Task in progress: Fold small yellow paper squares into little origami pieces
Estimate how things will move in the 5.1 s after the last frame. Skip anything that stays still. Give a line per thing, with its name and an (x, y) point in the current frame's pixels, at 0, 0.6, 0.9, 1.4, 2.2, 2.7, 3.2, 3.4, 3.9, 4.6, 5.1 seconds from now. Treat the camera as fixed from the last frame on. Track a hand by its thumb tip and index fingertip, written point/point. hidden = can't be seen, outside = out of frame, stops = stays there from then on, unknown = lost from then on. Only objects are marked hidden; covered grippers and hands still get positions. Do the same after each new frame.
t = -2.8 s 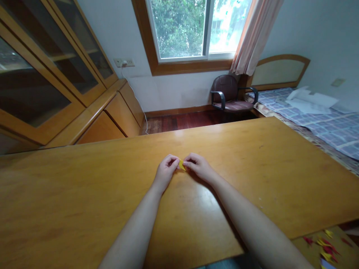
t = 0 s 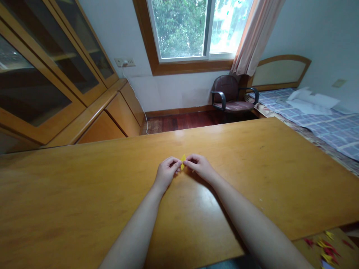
small folded yellow origami paper: (183, 162) (184, 160) (184, 161) (185, 160) (183, 163) (181, 169) (181, 171) (181, 168) (182, 161) stops

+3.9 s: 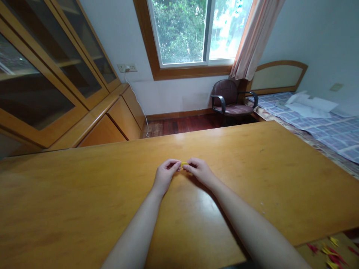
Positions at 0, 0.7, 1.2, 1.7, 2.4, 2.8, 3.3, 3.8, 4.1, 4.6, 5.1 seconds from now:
left hand: (181, 164)/(180, 164) (179, 162)/(179, 163) (181, 164)/(180, 164) (177, 162)/(176, 162) (176, 161)/(176, 158) (177, 163)/(176, 157) (178, 164)/(176, 157) (181, 166)/(180, 162) (181, 165)/(179, 160) (182, 165)/(181, 161) (181, 164)/(178, 160)
right hand: (183, 166)/(185, 170) (188, 161)/(187, 164) (185, 164)/(185, 167) (188, 161)/(187, 160) (189, 166)/(186, 166) (186, 168)/(183, 169) (187, 166)/(184, 162) (188, 168)/(186, 168) (187, 168)/(184, 169) (186, 167)/(185, 161) (185, 166)/(185, 169)

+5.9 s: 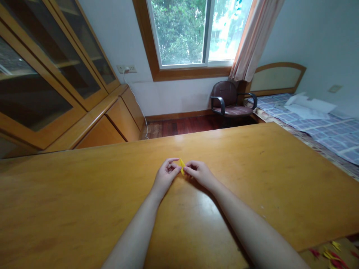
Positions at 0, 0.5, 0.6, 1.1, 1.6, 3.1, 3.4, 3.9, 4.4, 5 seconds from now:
small folded yellow origami paper: (182, 166) (182, 166) (182, 165) (183, 163) (185, 164) (187, 164) (186, 166) (186, 179) (187, 190) (187, 194)
left hand: (181, 167)/(178, 160) (181, 167)/(177, 159) (181, 167)/(178, 159) (183, 170)/(181, 162) (185, 171)/(184, 172) (185, 168)/(184, 170) (186, 167)/(185, 171) (187, 183)/(185, 189) (188, 194)/(186, 203) (188, 197)/(185, 206)
right hand: (184, 169)/(184, 173) (184, 169)/(184, 172) (185, 168)/(184, 171) (183, 168)/(184, 168) (185, 166)/(188, 170) (188, 160)/(191, 167) (185, 162)/(189, 166) (186, 173)/(189, 176) (187, 183)/(190, 187) (190, 193)/(190, 198)

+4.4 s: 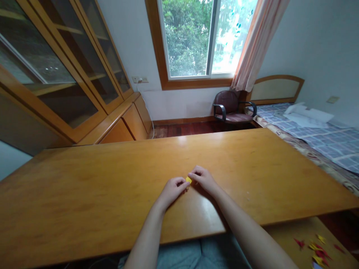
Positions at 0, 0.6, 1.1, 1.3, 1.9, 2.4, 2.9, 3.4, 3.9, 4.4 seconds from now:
left hand: (190, 183)/(187, 190) (189, 185)/(187, 193) (188, 182)/(187, 182) (187, 182)/(186, 177) (186, 182)/(186, 182) (186, 186)/(187, 183) (187, 183)/(187, 183) (187, 186)/(187, 178) (188, 186)/(189, 181) (186, 184)/(187, 178)
right hand: (189, 174)/(191, 179) (191, 182)/(191, 187) (192, 180)/(192, 185) (190, 182)/(191, 184) (192, 184)/(190, 183) (193, 184)/(191, 184) (191, 183)/(190, 184) (193, 181)/(192, 178) (193, 181)/(192, 181) (192, 182)/(191, 181)

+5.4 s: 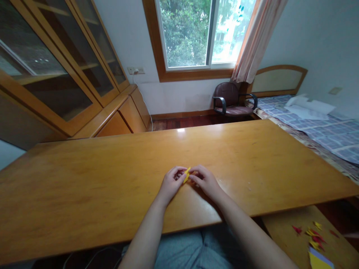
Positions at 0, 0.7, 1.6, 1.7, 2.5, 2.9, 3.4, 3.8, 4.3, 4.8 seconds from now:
left hand: (187, 175)/(187, 171) (187, 175)/(186, 170) (188, 178)/(189, 178) (188, 178)/(189, 178) (188, 177)/(187, 169) stops

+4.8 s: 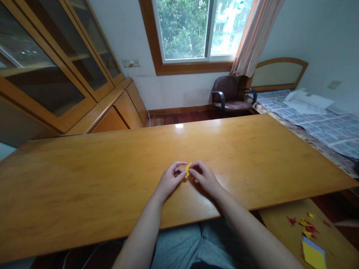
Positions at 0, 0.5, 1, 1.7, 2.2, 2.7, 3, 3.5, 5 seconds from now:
small folded yellow origami paper: (187, 170) (188, 169) (188, 170) (188, 170) (189, 160) (187, 147) stops
left hand: (187, 173)/(186, 165) (188, 174)/(187, 165) (188, 174)/(187, 165) (187, 172)/(186, 164) (188, 163)/(187, 157) (187, 150)/(185, 141) (186, 151)/(184, 142) stops
right hand: (190, 171)/(190, 170) (190, 170)/(190, 170) (190, 171)/(191, 170) (190, 170)/(191, 169) (191, 161)/(191, 160) (190, 147)/(189, 146) (189, 148)/(189, 148) (190, 151)/(190, 152) (188, 150)/(190, 147)

